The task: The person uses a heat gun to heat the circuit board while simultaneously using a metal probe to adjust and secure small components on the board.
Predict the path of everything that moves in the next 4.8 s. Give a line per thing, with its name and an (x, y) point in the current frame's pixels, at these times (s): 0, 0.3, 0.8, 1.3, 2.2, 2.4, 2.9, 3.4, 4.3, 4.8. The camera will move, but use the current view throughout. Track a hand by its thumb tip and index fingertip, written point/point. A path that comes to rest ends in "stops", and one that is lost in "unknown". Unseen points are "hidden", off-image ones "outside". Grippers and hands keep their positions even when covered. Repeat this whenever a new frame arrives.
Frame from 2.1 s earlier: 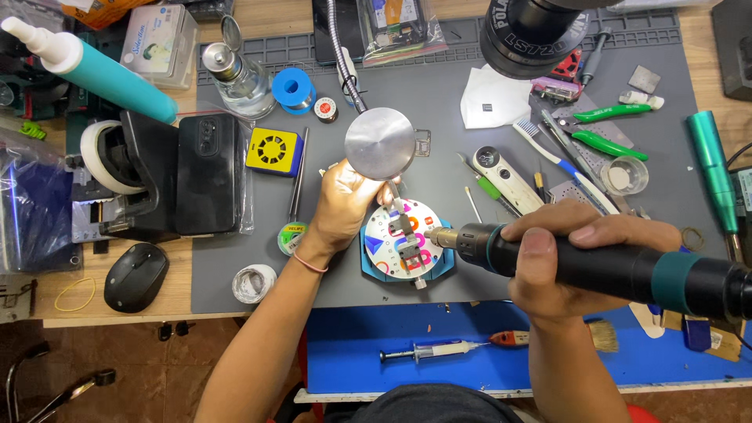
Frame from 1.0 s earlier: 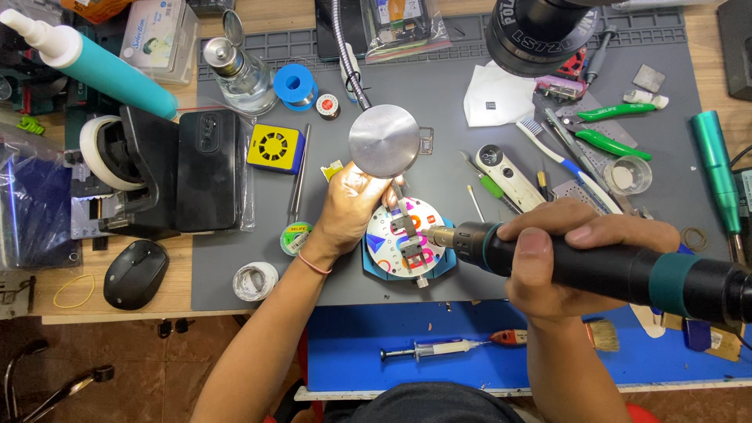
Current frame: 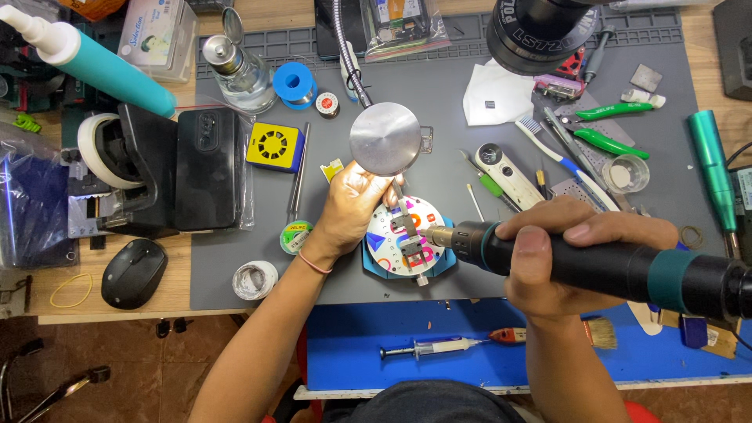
black and teal heat gun: (597, 266) (601, 267) (602, 266) (643, 256) (612, 278) (605, 282) (597, 281) (594, 281) (606, 284) (638, 286)
silver metal probe with flat blade: (395, 186) (394, 185) (395, 185) (394, 183) (392, 183) (392, 183) (394, 184) (396, 186) (406, 184) (386, 201)
left hand: (389, 174)/(395, 177) (392, 172)/(398, 181) (394, 173)/(398, 179) (388, 170)/(397, 175) (387, 169)/(396, 173) (389, 170)/(397, 179) (390, 173)/(399, 178) (392, 175)/(399, 181) (403, 171)/(413, 186) (384, 185)/(393, 191)
right hand: (536, 227)/(590, 234) (537, 227)/(593, 235) (537, 227)/(593, 235) (631, 218)/(683, 243) (559, 228)/(623, 236) (552, 236)/(610, 244) (540, 235)/(598, 243) (539, 239)/(598, 247) (556, 234)/(618, 246) (610, 237)/(664, 262)

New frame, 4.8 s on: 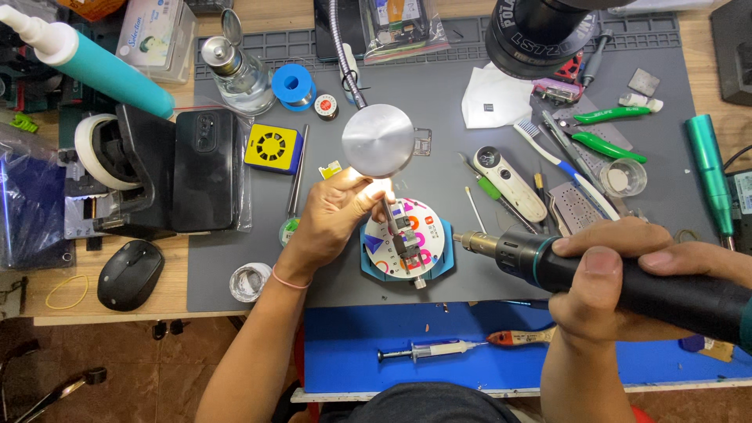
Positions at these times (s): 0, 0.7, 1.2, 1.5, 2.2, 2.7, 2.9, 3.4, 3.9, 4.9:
black and teal heat gun: (635, 288) (617, 285) (602, 291) (602, 292) (627, 301) (621, 291) (600, 286) (594, 284) (591, 283) hidden
silver metal probe with flat blade: (383, 202) (392, 186) (391, 185) (391, 186) (363, 163) (379, 186) (381, 187) (381, 189) (385, 193) (327, 251)
left hand: (381, 186)/(390, 192) (384, 171)/(395, 180) (383, 170)/(396, 183) (383, 170)/(391, 188) (365, 170)/(379, 164) (374, 171)/(387, 174) (375, 171)/(388, 174) (377, 172)/(388, 177) (383, 178)/(387, 185) (437, 267)/(381, 237)
right hand: (606, 239)/(660, 264) (566, 237)/(629, 249) (548, 244)/(615, 255) (549, 243)/(614, 256) (595, 253)/(657, 273) (581, 245)/(638, 263) (546, 241)/(609, 251) (538, 237)/(601, 247) (538, 237)/(598, 245) unknown

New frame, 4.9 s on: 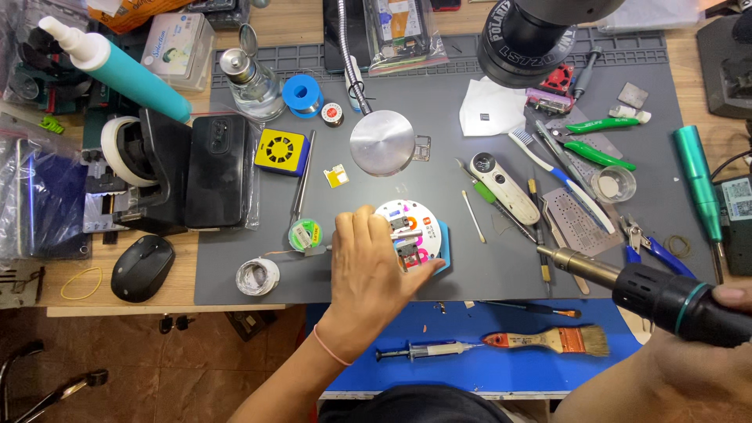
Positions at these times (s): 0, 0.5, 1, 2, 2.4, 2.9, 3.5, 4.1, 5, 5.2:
black and teal heat gun: hidden hidden (655, 301) (615, 321) (598, 315) (588, 308) (622, 299) (589, 287) (583, 281) (581, 281)
silver metal probe with flat blade: (334, 247) (376, 247) (361, 315) (402, 322) (406, 311) (393, 310) (355, 221) stops
left hand: (439, 265)/(385, 235) (431, 279)/(387, 239) (359, 303)/(358, 295) (413, 314)/(418, 316) (418, 307)/(420, 309) (400, 306)/(401, 304) (350, 216)/(353, 204) (358, 217)/(357, 203) stops

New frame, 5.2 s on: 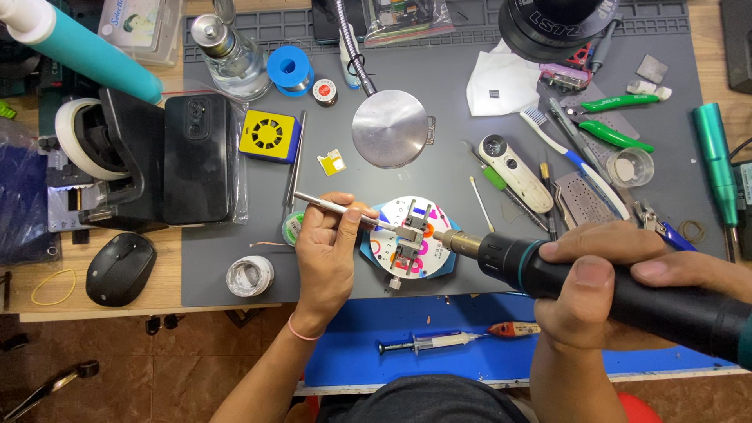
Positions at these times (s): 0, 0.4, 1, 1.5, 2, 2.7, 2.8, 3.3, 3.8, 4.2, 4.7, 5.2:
black and teal heat gun: (616, 293) (613, 293) (605, 292) (603, 291) (603, 287) stops
right hand: (596, 247)/(653, 269) (594, 248)/(651, 271) (583, 247)/(642, 268) (582, 243)/(640, 266) (580, 241)/(638, 260) (573, 241)/(633, 258) (574, 240)/(632, 258) (574, 237)/(631, 255) (577, 237)/(634, 255) (580, 236)/(636, 255) (571, 238)/(632, 255) (582, 236)/(639, 254)

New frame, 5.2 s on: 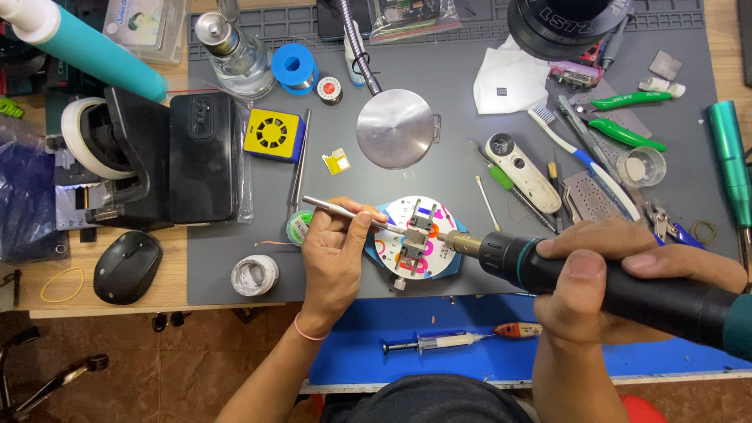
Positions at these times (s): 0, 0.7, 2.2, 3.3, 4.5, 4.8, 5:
black and teal heat gun: (612, 288) (620, 292) (606, 288) (639, 296) (615, 292) stops
right hand: (591, 240)/(651, 260) (595, 244)/(657, 262) (580, 241)/(643, 259) (617, 248)/(671, 273) (588, 245)/(652, 264) stops

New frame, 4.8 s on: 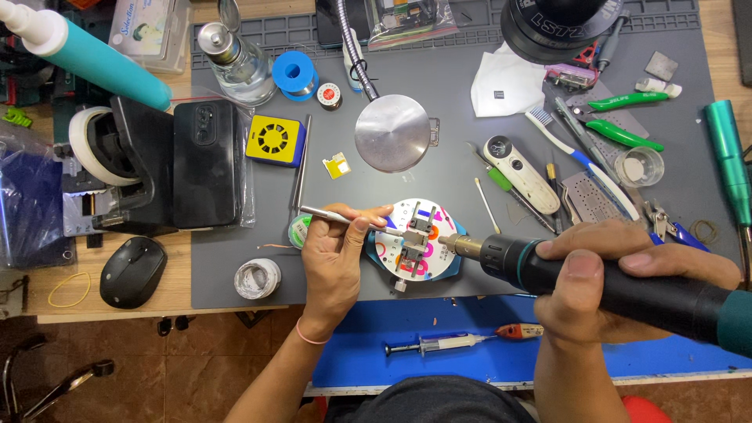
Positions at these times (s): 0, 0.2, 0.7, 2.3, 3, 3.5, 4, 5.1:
silver metal probe with flat blade: (360, 223) (360, 223) (360, 224) (255, 279) (324, 229) (441, 347) (505, 270) (465, 303)
white cotton swab: (486, 206) (486, 206) (486, 206) (486, 206) (486, 206) (486, 206) (461, 217) (470, 218)
left hand: (361, 219)/(361, 217) (362, 219)/(360, 217) (363, 219)/(361, 218) (248, 275)/(241, 270) (319, 225)/(314, 220) (439, 336)/(455, 340) (446, 281)/(385, 215) (422, 281)/(387, 201)

